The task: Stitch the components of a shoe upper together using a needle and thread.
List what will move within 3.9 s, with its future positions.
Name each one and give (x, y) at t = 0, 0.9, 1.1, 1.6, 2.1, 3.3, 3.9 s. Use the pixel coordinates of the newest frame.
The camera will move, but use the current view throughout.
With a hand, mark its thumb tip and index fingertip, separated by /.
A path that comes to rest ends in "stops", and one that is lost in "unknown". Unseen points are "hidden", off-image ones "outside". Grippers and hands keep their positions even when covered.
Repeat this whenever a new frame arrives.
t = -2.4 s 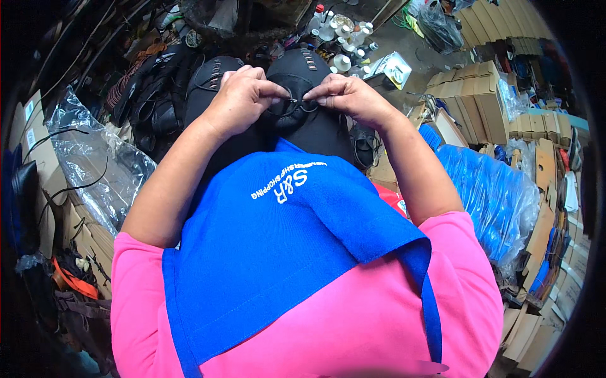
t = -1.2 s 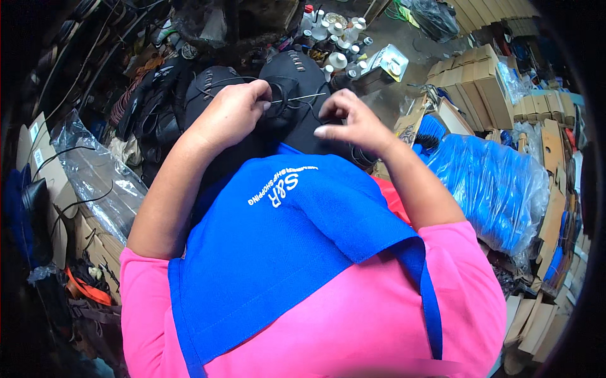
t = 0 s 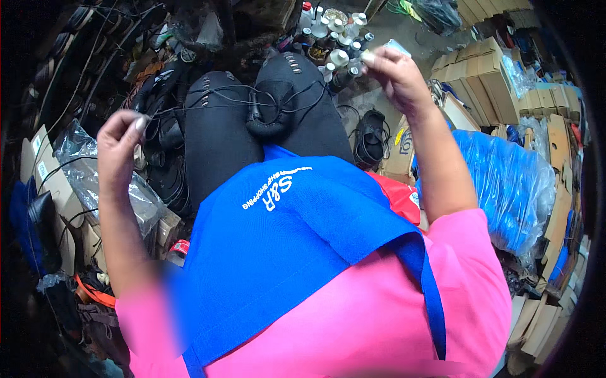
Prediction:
black leather shoe upper: (271, 107) (271, 107) (271, 107) (271, 107) (277, 109) (284, 117) (274, 109)
steel sewing needle: (356, 58) hidden hidden hidden (291, 98) (285, 100) hidden
long black thread: (248, 97) (249, 111) (254, 112) (253, 103) (288, 102) (287, 109) (278, 109)
left hand: (142, 124)/(144, 123) (38, 181)/(34, 169) (185, 121)/(193, 96) (209, 104)/(209, 96) (276, 104)/(277, 94) (276, 115)/(288, 101) (242, 115)/(243, 107)
right hand: (366, 61)/(361, 65) (449, 152)/(449, 144) (356, 126)/(349, 105) (329, 94)/(319, 88) (310, 93)/(302, 88) (304, 106)/(297, 102) (300, 112)/(304, 98)

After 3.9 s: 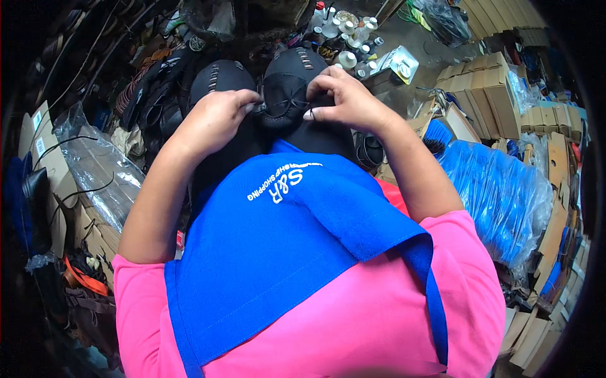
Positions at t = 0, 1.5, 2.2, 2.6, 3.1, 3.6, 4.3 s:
steel sewing needle: hidden hidden (340, 89) (302, 94) (301, 93) (300, 94) (293, 94)
long black thread: (287, 103) (294, 105) (298, 104) (303, 104) (298, 103) (294, 104) (255, 92)
left hand: (249, 105)/(251, 98) (284, 133)/(281, 115) (259, 99)/(259, 90) (290, 87)/(293, 84) (290, 91)/(298, 86) (289, 99)/(301, 88) (204, 87)/(227, 68)
right hand: (308, 108)/(313, 94) (290, 94)/(305, 93) (349, 111)/(352, 116) (328, 103)/(312, 93) (324, 97)/(311, 91) (317, 99)/(307, 93) (321, 114)/(307, 100)

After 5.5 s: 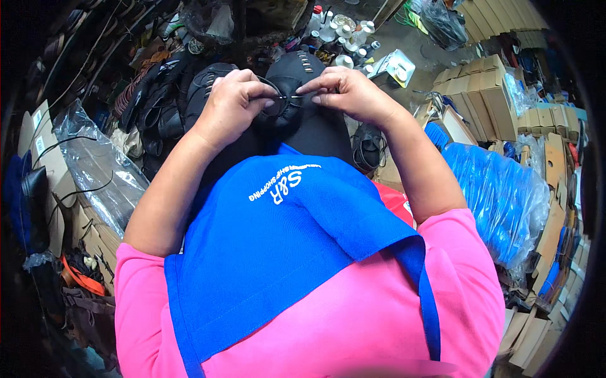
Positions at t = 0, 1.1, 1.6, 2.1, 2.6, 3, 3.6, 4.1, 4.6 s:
black leather shoe upper: (281, 105) (283, 102) (284, 101) (255, 103) (278, 101) stops
steel sewing needle: (295, 97) hidden hidden hidden hidden (219, 125) hidden hidden (254, 104)
steel sewing needle: (279, 97) (309, 91) (327, 68) hidden hidden hidden hidden hidden hidden
long black thread: (270, 87) (259, 81) (307, 92) (281, 92) (295, 95) (254, 95) (263, 96) (263, 101) (285, 98)
left hand: (265, 104)/(272, 93) (264, 107)/(266, 99) (271, 103)/(274, 97) (215, 116)/(226, 106) (261, 108)/(261, 103) (204, 130)/(206, 125) (127, 134)/(128, 123) (111, 122)/(109, 102) (240, 102)/(236, 98)
right hand: (316, 103)/(300, 93) (312, 101)/(316, 103) (337, 58)/(339, 53) (355, 88)/(349, 84) (310, 30)/(298, 30) (288, 88)/(302, 85) (395, 100)/(390, 95) (406, 122)/(403, 108) (327, 92)/(327, 100)

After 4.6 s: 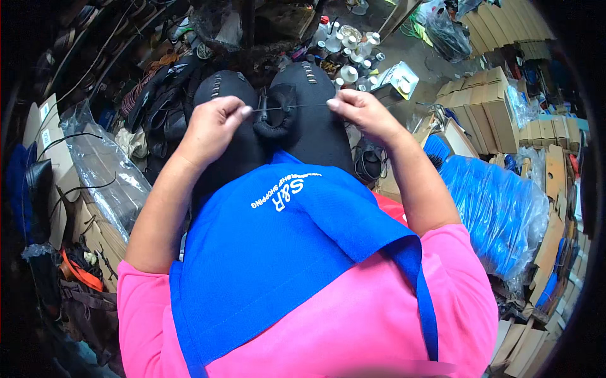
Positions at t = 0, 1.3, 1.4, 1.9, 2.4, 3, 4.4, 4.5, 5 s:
black leather shoe upper: (277, 112) (286, 117) (287, 118) (282, 112) (279, 109) (279, 109) (287, 111) (284, 111) (290, 114)
steel sewing needle: (259, 111) hidden hidden hidden hidden hidden hidden (285, 104) hidden
steel sewing needle: hidden hidden hidden hidden hidden hidden (326, 126) (329, 100) (310, 108)
long black thread: (289, 107) (298, 111) (299, 112) (298, 105) (302, 97) (282, 106) (299, 114) (307, 116) (313, 122)
left hand: (245, 109)/(241, 104) (287, 114)/(297, 106) (286, 115)/(297, 107) (270, 110)/(268, 92) (211, 58)/(241, 64) (170, 103)/(169, 84) (276, 127)/(274, 113) (274, 105)/(276, 95) (290, 102)/(300, 98)
right hand: (330, 102)/(330, 110) (322, 113)/(307, 109) (321, 110)/(307, 107) (312, 100)/(308, 100) (359, 58)/(338, 61) (372, 109)/(369, 91) (333, 128)/(349, 137) (342, 124)/(351, 132) (331, 114)/(321, 108)

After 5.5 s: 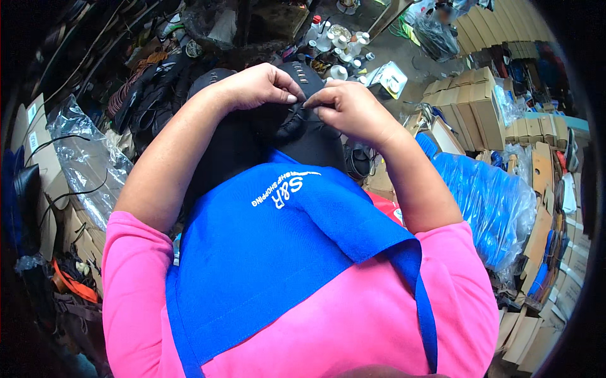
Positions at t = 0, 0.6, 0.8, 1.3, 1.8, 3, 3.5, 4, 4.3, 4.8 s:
steel sewing needle: hidden hidden hidden (281, 116) (272, 114) (286, 112) (294, 113) (294, 115) (313, 108) (322, 101)
steel sewing needle: (304, 107) (290, 109) (293, 109) (295, 112) (293, 109) (296, 114) (290, 113) (284, 113) (280, 113) hidden
long black thread: (301, 118) (288, 120) (274, 100) (268, 83) (268, 95) (274, 98) (277, 99) (287, 93) (287, 106) (307, 112)
left hand: (291, 104)/(299, 99) (271, 101)/(287, 86) (245, 103)/(267, 83) (266, 123)/(275, 113) (254, 120)/(264, 112) (268, 114)/(277, 108) (269, 122)/(275, 111) (283, 117)/(280, 109) (270, 118)/(267, 112) (280, 111)/(282, 107)
right hand: (320, 112)/(310, 106) (314, 119)/(305, 108) (317, 129)/(306, 115) (317, 131)/(303, 114) (321, 131)/(306, 117) (319, 118)/(304, 112) (313, 123)/(302, 111) (301, 117)/(303, 113) (317, 112)/(317, 111) (342, 90)/(345, 88)

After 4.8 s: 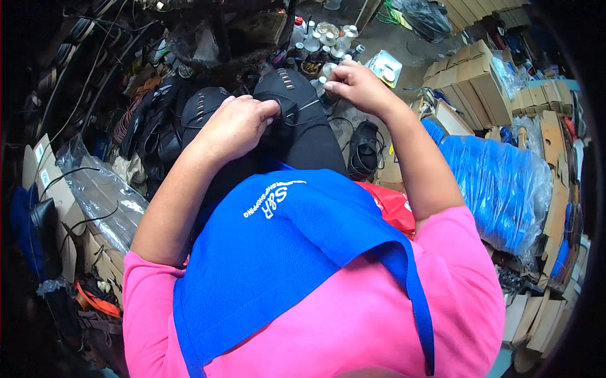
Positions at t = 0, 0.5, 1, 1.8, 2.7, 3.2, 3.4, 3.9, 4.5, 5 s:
black leather shoe upper: (277, 117) (272, 120) (261, 117) (264, 117) (264, 117) (268, 119) (268, 120) (276, 122) (275, 128) (270, 122)
steel sewing needle: (311, 103) hidden hidden hidden hidden (290, 96) (287, 106) (288, 115) (282, 109) hidden
steel sewing needle: hidden hidden hidden (186, 131) (240, 108) (262, 101) hidden hidden hidden hidden
long black thread: (295, 116) (277, 120) (290, 101) (251, 118) (250, 120) (283, 113) (282, 116) (283, 119) (285, 120) (279, 115)
left hand: (268, 121)/(270, 116) (253, 129)/(254, 124) (238, 127)/(239, 121) (190, 139)/(191, 138) (47, 197)/(42, 187) (270, 113)/(269, 103) (273, 117)/(274, 113) (274, 119)/(280, 114) (268, 123)/(282, 109) (262, 113)/(260, 98)
right hand: (328, 89)/(332, 86) (305, 118)/(299, 116) (397, 44)/(383, 42) (290, 74)/(283, 79) (437, 140)/(437, 136) (299, 101)/(296, 94) (301, 105)/(299, 100) (301, 116)/(297, 111) (305, 114)/(297, 115) (296, 118)/(293, 116)

